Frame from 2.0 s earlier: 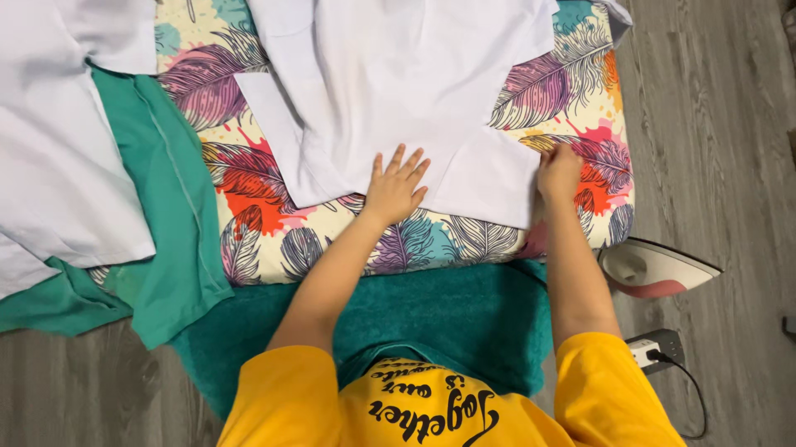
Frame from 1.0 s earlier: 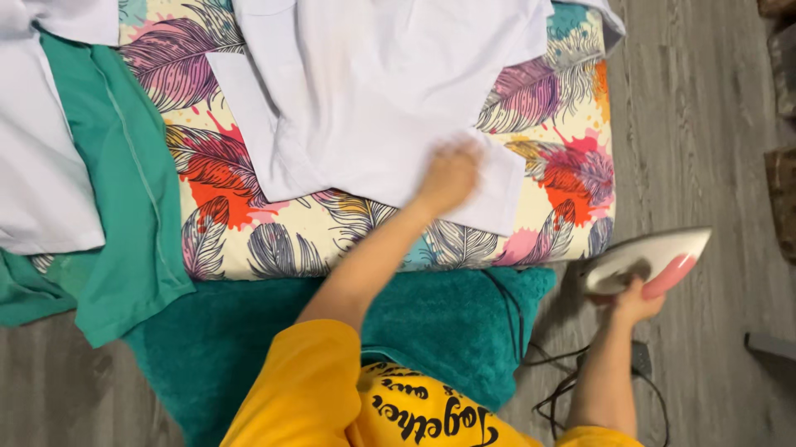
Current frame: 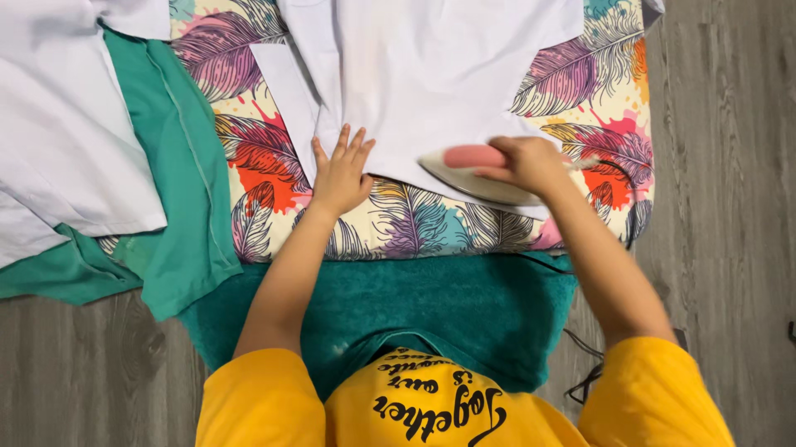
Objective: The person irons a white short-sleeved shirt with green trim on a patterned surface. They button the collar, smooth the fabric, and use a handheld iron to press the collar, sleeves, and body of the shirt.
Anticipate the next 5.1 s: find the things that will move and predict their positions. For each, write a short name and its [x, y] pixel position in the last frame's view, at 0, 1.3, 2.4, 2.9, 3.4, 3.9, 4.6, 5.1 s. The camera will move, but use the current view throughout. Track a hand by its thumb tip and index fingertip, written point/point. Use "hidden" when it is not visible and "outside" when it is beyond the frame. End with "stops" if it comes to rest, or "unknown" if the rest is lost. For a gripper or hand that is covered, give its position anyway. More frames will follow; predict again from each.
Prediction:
pink and white iron: [485, 173] [457, 163] [518, 174] [517, 142] [512, 130] [504, 165] [509, 180] [429, 164]
left hand: [366, 177]/[370, 140] [383, 139]/[385, 129] [442, 175]/[429, 116] [422, 137]/[417, 106] [411, 137]/[409, 110] [393, 151]/[396, 126] [362, 150]/[362, 131] [341, 137]/[335, 112]
right hand: [472, 172]/[483, 144] [452, 162]/[472, 142] [514, 175]/[534, 153] [518, 134]/[541, 127] [511, 126]/[528, 114] [498, 179]/[510, 156] [496, 184]/[523, 165] [422, 164]/[439, 146]

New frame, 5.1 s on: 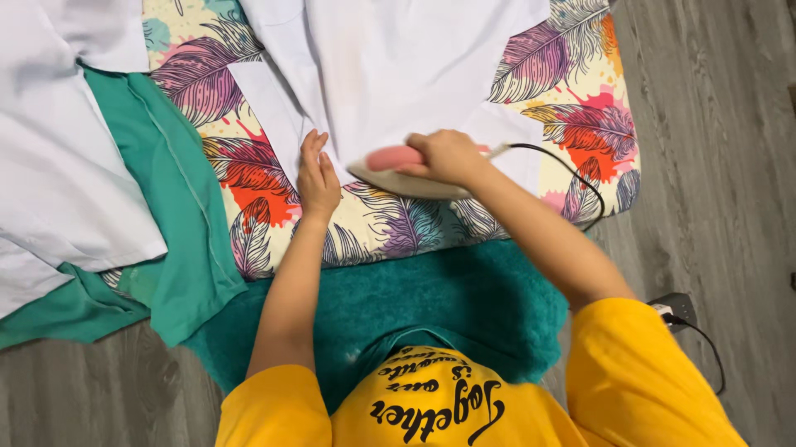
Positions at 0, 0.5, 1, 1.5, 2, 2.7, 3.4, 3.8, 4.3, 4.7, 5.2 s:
pink and white iron: [412, 170] [411, 174] [524, 149] [528, 130] [579, 114] [645, 14] [628, 37] stops
white short-sleeved shirt with green trim: [392, 77] [392, 77] [392, 77] [392, 77] [392, 77] [392, 77] [399, 54] [381, 49] [590, 103] [387, 156] [332, 198]
left hand: [322, 154]/[313, 131] [332, 155]/[320, 134] [368, 156]/[328, 133] [368, 154]/[326, 131] [368, 156]/[328, 132] [371, 157]/[330, 130] [410, 194]/[409, 167] [412, 104]/[420, 127] outside unknown
right hand: [406, 171]/[420, 151] [410, 179]/[427, 154] [513, 142]/[548, 132] [516, 118]/[550, 114] [566, 102]/[603, 100] [623, 49]/[647, 47] [614, 87]/[675, 76] [504, 205]/[510, 208] [373, 182]/[394, 145] [546, 273]/[517, 238] [474, 163]/[481, 133]

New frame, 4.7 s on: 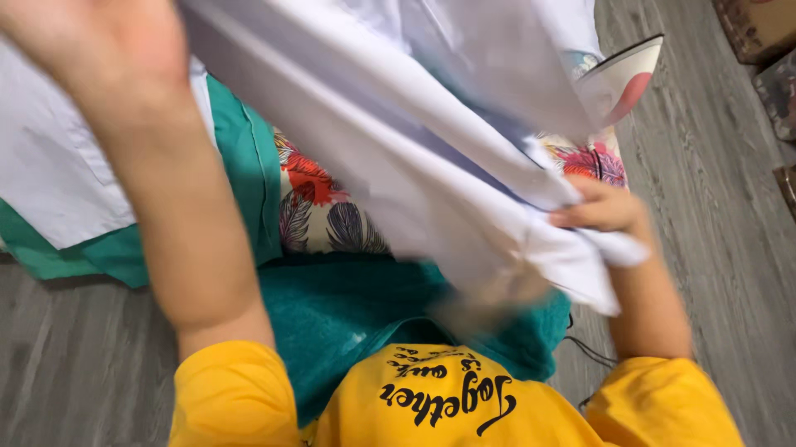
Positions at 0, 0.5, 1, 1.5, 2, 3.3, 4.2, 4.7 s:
white short-sleeved shirt with green trim: [429, 137] [375, 202] [377, 212] [404, 218] [431, 193] [471, 38] [382, 139] [384, 147]
right hand: [544, 215]/[522, 196] [491, 179]/[498, 155] [513, 179]/[509, 176] [599, 153]/[597, 159] [684, 131]/[670, 142] [637, 32]/[637, 31] [487, 191]/[501, 173] [489, 188]/[502, 174]

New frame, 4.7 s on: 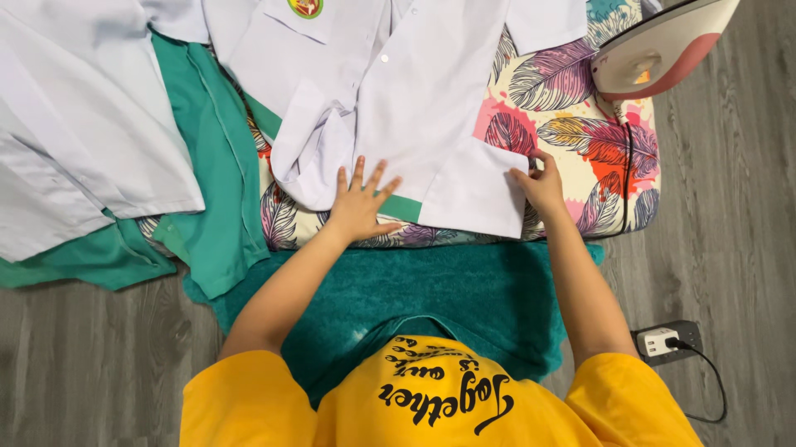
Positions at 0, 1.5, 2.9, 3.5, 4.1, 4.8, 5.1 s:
pink and white iron: [659, 50] [659, 50] [436, 188] [423, 188] [395, 163] [476, 199] [426, 196]
left hand: [394, 223]/[395, 180] [522, 206]/[529, 146] [342, 160]/[333, 165] [343, 177]/[331, 173] [346, 182]/[334, 177] [338, 176]/[329, 170] [338, 176]/[328, 169]
right hand: [512, 175]/[529, 156] [587, 136]/[643, 115] [434, 194]/[450, 171] [419, 191]/[443, 171] [380, 157]/[409, 143] [474, 206]/[494, 184] [421, 202]/[445, 181]

